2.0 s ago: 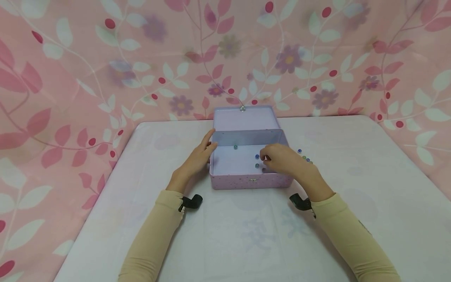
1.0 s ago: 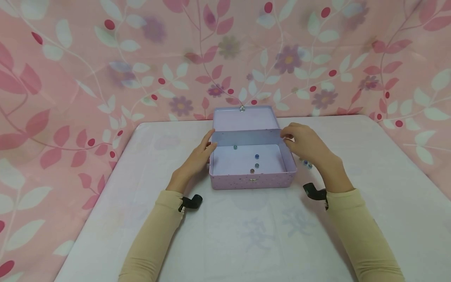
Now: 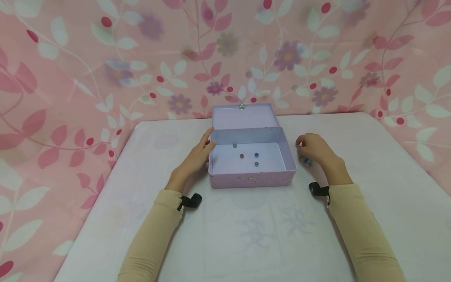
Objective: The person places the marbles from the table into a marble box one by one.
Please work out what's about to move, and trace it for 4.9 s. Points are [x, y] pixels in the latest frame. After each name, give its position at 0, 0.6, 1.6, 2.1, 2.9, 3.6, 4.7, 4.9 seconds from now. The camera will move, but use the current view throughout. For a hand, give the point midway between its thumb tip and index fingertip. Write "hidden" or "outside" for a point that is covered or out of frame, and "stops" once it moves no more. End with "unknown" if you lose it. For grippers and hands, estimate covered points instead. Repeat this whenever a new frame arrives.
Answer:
dark blue marble: [299, 148] [301, 142] [268, 145] [266, 159] [265, 160] [262, 156] stops
right hand: [298, 146] [300, 142] [267, 148] [265, 160] [264, 160] [292, 138] [301, 153] [299, 153]

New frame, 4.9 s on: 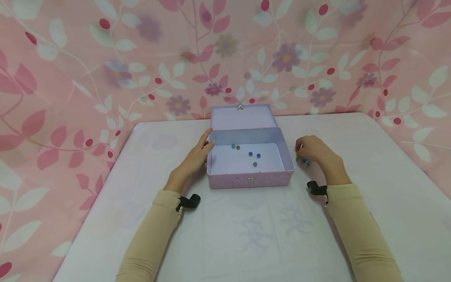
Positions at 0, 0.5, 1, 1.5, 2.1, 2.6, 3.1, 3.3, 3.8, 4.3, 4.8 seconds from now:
green marble: [300, 154] [299, 143] [286, 138] [270, 146] [263, 158] [263, 161] [259, 155] stops
right hand: [296, 153] [297, 144] [286, 138] [269, 148] [262, 161] [262, 162] [270, 147] [276, 143] [290, 140] [296, 154] [296, 157]

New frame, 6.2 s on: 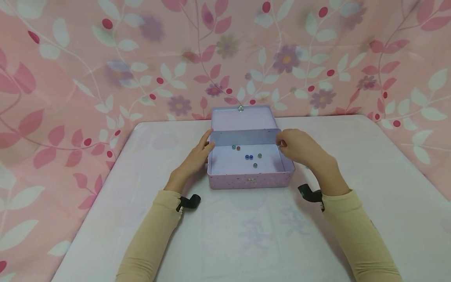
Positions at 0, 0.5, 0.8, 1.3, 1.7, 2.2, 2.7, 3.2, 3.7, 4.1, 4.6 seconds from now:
brownish glass marble: [280, 145] [268, 152] [266, 159] [265, 160] [264, 166] [253, 162] stops
right hand: [279, 146] [268, 156] [266, 162] [264, 162] [264, 163] [263, 159] [262, 159] [263, 157] [273, 144] [291, 136] [312, 149]

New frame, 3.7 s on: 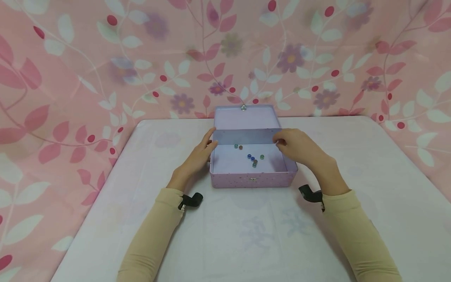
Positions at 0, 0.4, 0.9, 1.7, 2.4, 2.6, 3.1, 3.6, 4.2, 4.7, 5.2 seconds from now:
light blue marble: [317, 158] [317, 158] [317, 158] [316, 153] [300, 136] [291, 139] [273, 149] [268, 159] [244, 155] stops
right hand: [275, 144] [294, 136] [315, 149] [316, 151] [298, 137] [290, 139] [271, 150] [268, 159] [272, 151] [288, 140] [304, 151]

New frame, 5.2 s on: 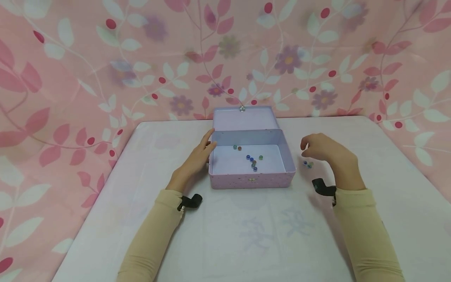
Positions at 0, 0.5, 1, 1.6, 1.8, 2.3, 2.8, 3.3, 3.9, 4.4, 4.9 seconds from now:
green marble: [311, 163] [311, 163] [311, 163] [311, 166] [311, 167] [310, 165] [308, 155] [307, 142] [279, 145] [267, 158] [265, 161]
pale teal marble: [309, 166] [309, 166] [309, 166] [312, 170] [317, 176] stops
right hand: [303, 152] [302, 159] [300, 160] [307, 164] [312, 167] [311, 166] [311, 159] [305, 145] [278, 148] [266, 160] [265, 163]

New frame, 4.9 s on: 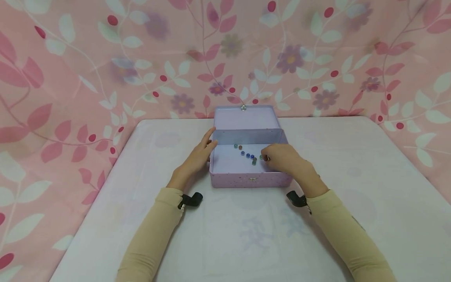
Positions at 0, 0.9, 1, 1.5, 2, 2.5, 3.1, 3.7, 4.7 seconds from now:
dark blue marble: [306, 163] [306, 163] [306, 163] [306, 163] [306, 163] [307, 162] [317, 158] [315, 155] [306, 140]
right hand: [266, 162] [268, 158] [269, 155] [288, 144] [296, 155] [299, 158] [315, 155] [315, 158] [304, 142]

